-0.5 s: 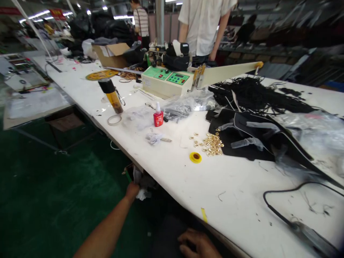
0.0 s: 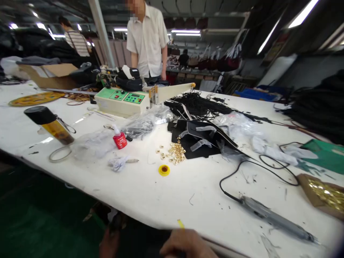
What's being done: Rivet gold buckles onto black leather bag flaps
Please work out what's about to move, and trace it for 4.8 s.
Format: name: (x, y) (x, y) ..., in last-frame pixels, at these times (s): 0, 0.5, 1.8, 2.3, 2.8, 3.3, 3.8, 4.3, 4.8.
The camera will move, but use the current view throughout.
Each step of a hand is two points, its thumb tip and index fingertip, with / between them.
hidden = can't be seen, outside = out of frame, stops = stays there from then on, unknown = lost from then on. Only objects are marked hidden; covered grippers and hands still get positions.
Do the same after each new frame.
small awl with pale handle: (131, 161) (131, 161) (142, 162) (195, 151) (202, 151) (203, 150) (176, 168) (173, 171) (174, 171)
small gold buckle: hidden hidden hidden hidden hidden hidden (173, 190) (168, 182) (169, 183)
right hand: outside/(160, 257) (185, 167)/(181, 165) (145, 164)/(145, 164) (201, 151)/(197, 152) (212, 150)/(206, 150) (215, 149)/(207, 147) (179, 168)/(175, 166) (173, 172)/(171, 169) (173, 173)/(170, 170)

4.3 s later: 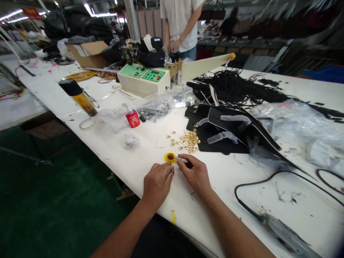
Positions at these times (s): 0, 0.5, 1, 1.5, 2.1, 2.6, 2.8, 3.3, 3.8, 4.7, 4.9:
small awl with pale handle: (180, 159) (182, 160) (187, 159) (183, 167) (182, 167) (193, 163) (212, 157) (242, 155) (230, 155) (183, 161) (185, 160)
small gold buckle: (171, 169) (171, 171) (168, 169) (167, 169) (168, 170) (167, 169) (165, 171) stops
small gold buckle: hidden hidden hidden hidden hidden hidden hidden hidden (178, 147) (164, 165) (164, 167)
left hand: (171, 172)/(175, 169) (171, 173)/(175, 169) (169, 170)/(168, 163) (168, 171)/(165, 162) (169, 171)/(165, 159) (168, 172)/(164, 161) (166, 174)/(167, 170) (183, 154)/(180, 150) (180, 148)/(179, 149) (162, 169)/(163, 166) (161, 168)/(163, 164)
right hand: (178, 161)/(177, 157) (178, 161)/(177, 158) (184, 157)/(184, 155) (182, 162)/(181, 163) (180, 163)/(179, 164) (188, 156)/(189, 163) (207, 149)/(202, 155) (226, 146)/(217, 153) (218, 147)/(211, 153) (179, 159)/(178, 159) (181, 157)/(181, 156)

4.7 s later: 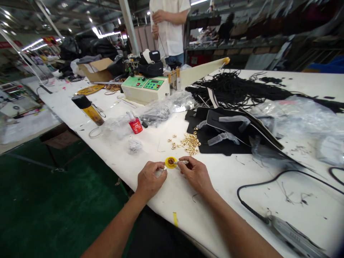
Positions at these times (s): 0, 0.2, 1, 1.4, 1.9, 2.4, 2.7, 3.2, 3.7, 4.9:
small awl with pale handle: (181, 163) (182, 161) (175, 167) (175, 169) (177, 167) (184, 164) (211, 154) (224, 150) (222, 148) (179, 162)
small gold buckle: hidden hidden hidden hidden hidden hidden hidden hidden (197, 158) (160, 160)
left hand: (163, 171)/(164, 169) (162, 171)/(164, 167) (162, 172)/(164, 170) (162, 173)/(164, 171) (162, 173)/(164, 173) (161, 169)/(162, 170) (160, 172)/(160, 173) (191, 159)/(196, 157) (195, 159)/(198, 161) (163, 158)/(160, 156)
right hand: (178, 162)/(178, 162) (180, 160)/(180, 159) (174, 167)/(174, 165) (173, 169)/(173, 167) (175, 166)/(174, 166) (183, 162)/(182, 164) (211, 149)/(207, 151) (229, 147)/(223, 148) (228, 144)/(222, 147) (176, 162)/(176, 160)

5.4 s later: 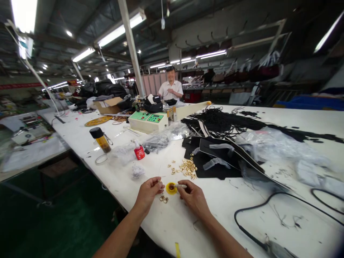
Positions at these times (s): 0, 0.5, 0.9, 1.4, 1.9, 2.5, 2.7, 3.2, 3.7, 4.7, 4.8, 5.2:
small awl with pale handle: (180, 186) (186, 185) (177, 195) (175, 197) (174, 196) (179, 198) (185, 189) (205, 175) (207, 174) (182, 197) stops
small gold buckle: (162, 186) (165, 198) (165, 203) (166, 203) (166, 203) (169, 205) (166, 204) (154, 194) stops
small gold buckle: hidden hidden hidden hidden hidden hidden hidden hidden (177, 171) (170, 206) stops
left hand: (165, 181)/(161, 179) (171, 200)/(167, 195) (168, 205)/(167, 201) (169, 205)/(167, 201) (169, 205)/(167, 201) (172, 205)/(171, 206) (169, 205)/(169, 206) (154, 191)/(156, 189) (176, 173)/(177, 173) (170, 209)/(170, 208) stops
right hand: (178, 185)/(177, 185) (186, 183)/(185, 181) (176, 191)/(176, 194) (173, 193)/(174, 196) (172, 195)/(172, 197) (177, 192)/(177, 199) (183, 185)/(183, 190) (206, 170)/(206, 174) (206, 168)/(205, 171) (180, 192)/(181, 197) (179, 193)/(180, 198) (178, 195)/(178, 199)

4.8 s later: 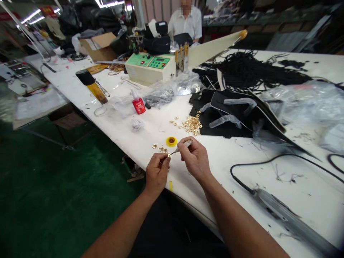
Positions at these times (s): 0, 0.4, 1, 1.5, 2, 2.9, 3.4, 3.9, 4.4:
small awl with pale handle: (181, 148) (180, 148) (181, 147) (199, 134) (195, 134) (181, 140) (189, 136) (184, 143) (184, 144)
small gold buckle: (169, 156) (168, 156) (171, 158) (169, 159) (161, 155) stops
small gold buckle: hidden hidden hidden hidden hidden (166, 121) (164, 142) (168, 151) (170, 151)
left hand: (168, 158)/(169, 157) (168, 158)/(169, 157) (170, 159)/(171, 159) (170, 160)/(169, 161) (171, 125)/(171, 121) (168, 119)/(167, 120) (166, 142)/(161, 139) (171, 153)/(165, 151) (173, 153)/(167, 151)
right hand: (179, 143)/(179, 148) (178, 145)/(178, 149) (177, 142)/(180, 151) (200, 129)/(198, 133) (194, 131)/(192, 133) (178, 139)/(177, 140) (189, 133)/(186, 134) (183, 139)/(182, 143) (182, 140)/(181, 143)

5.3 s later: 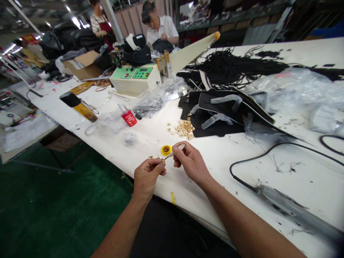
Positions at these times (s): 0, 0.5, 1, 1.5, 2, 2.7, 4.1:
small awl with pale handle: (175, 151) (181, 145) (186, 141) (191, 139) (187, 144) (175, 157) (173, 157)
small gold buckle: (163, 161) (153, 158) (151, 155) (150, 152) stops
small gold buckle: hidden hidden hidden (167, 127) (163, 155) (163, 166) (165, 168)
left hand: (166, 163)/(162, 162) (153, 159)/(152, 159) (166, 131)/(166, 129) (170, 128)/(171, 128) (165, 157)/(162, 155) (163, 169)/(161, 167) (166, 169)/(164, 168)
right hand: (174, 148)/(174, 152) (181, 141)/(180, 145) (187, 135)/(185, 140) (193, 132)/(188, 139) (189, 139)/(186, 144) (173, 153)/(173, 156) (168, 155)/(171, 160)

